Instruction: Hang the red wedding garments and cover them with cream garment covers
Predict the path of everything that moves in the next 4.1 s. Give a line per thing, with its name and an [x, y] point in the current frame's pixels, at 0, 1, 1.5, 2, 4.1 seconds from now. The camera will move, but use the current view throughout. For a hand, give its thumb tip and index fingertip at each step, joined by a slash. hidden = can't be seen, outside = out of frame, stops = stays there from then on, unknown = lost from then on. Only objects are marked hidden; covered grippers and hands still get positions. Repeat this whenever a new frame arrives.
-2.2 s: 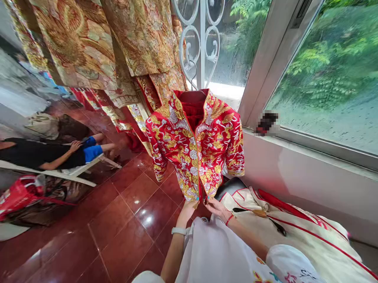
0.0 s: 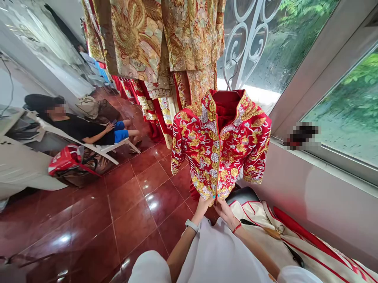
left hand: [216, 197]/[214, 190] [209, 194]/[209, 191] [209, 195]/[209, 191] [209, 196]/[209, 192] [214, 182]/[215, 184]
right hand: [215, 198]/[215, 194] [210, 197]/[212, 199] [210, 198]/[212, 203] [213, 197]/[212, 198] [218, 148]/[220, 155]

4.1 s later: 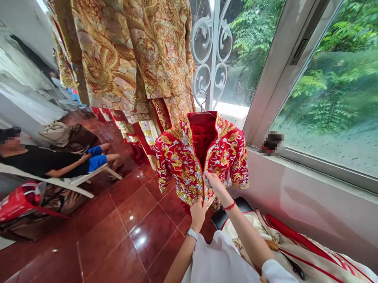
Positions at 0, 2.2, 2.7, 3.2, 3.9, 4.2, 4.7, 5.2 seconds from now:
red jacket with gold embroidery: [201, 161] [204, 154] [204, 155] [202, 148] [203, 154] stops
wooden hanger with black arms: [269, 244] [269, 244] [269, 244] [269, 244] [272, 249] [264, 238] [217, 207] [209, 127]
right hand: [202, 167]/[205, 173] [221, 176]/[220, 180] [222, 182]/[225, 184] [220, 155]/[224, 155] [272, 244]/[280, 246] [255, 230]/[254, 231] [220, 191]/[214, 185] [211, 102]/[214, 111]

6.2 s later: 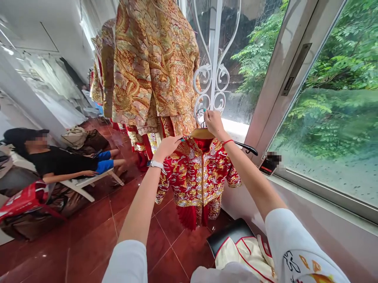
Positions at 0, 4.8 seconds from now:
cream garment with red trim: [245, 258] [231, 251]
left hand: [181, 140]/[183, 137] [186, 240]/[184, 223]
right hand: [205, 111]/[206, 121] outside/[282, 271]

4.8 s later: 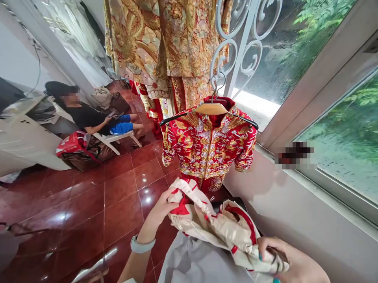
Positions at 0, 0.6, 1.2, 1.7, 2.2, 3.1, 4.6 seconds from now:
cream garment with red trim: [219, 224] [199, 183] [198, 159] [198, 147] [200, 153] [204, 162] [209, 155]
left hand: [178, 204]/[180, 190] [166, 169]/[171, 158] [162, 142]/[169, 139] [154, 118]/[166, 117] [177, 115]/[179, 117] [182, 119]/[184, 116] [184, 119]/[187, 121]
right hand: [269, 269]/[265, 256] [227, 176]/[223, 165] [233, 131]/[243, 121] [239, 126]/[250, 117] [237, 133]/[246, 122] [238, 146]/[249, 129] [263, 114]/[260, 110]

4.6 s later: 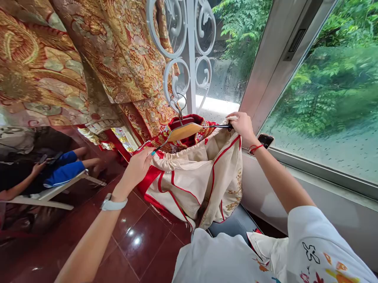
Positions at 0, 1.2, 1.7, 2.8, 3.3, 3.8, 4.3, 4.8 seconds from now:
cream garment with red trim: [195, 181] [193, 179] [192, 179] [184, 180] [185, 181] [183, 179] [187, 173] [185, 178]
left hand: [152, 152]/[158, 150] [183, 147]/[190, 134] [214, 139]/[221, 133] [154, 161]/[140, 152] [153, 146]/[163, 147] [160, 153]/[165, 147] [189, 197]/[189, 187] [195, 205]/[194, 196]
right hand: [231, 122]/[227, 118] [222, 135]/[220, 136] [229, 127]/[227, 124] [220, 141]/[222, 145] [213, 141]/[220, 146] [204, 151]/[204, 152] [196, 183]/[195, 180] [203, 202]/[196, 196]

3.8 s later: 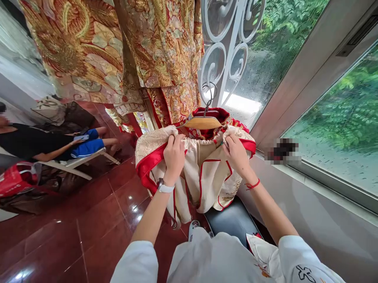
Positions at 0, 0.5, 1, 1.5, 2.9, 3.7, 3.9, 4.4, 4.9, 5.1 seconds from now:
cream garment with red trim: [200, 171] [200, 166] [199, 171] [200, 170] [207, 182] [203, 174] [204, 176] [201, 175] [201, 179] [203, 180]
left hand: [181, 143]/[186, 138] [200, 190]/[200, 180] [206, 198]/[206, 190] [206, 200]/[210, 198] [199, 160]/[202, 153] [200, 175]/[199, 170] [203, 163]/[202, 156] [210, 172]/[213, 162] [206, 174]/[208, 175] [171, 150]/[172, 147]
right hand: [223, 147]/[224, 149] [207, 178]/[206, 175] [213, 197]/[207, 191] [215, 196]/[209, 194] [218, 160]/[214, 161] [208, 150]/[208, 154] [207, 151]/[207, 155] [209, 154]/[217, 161] [240, 137]/[240, 139] [245, 134]/[247, 140]

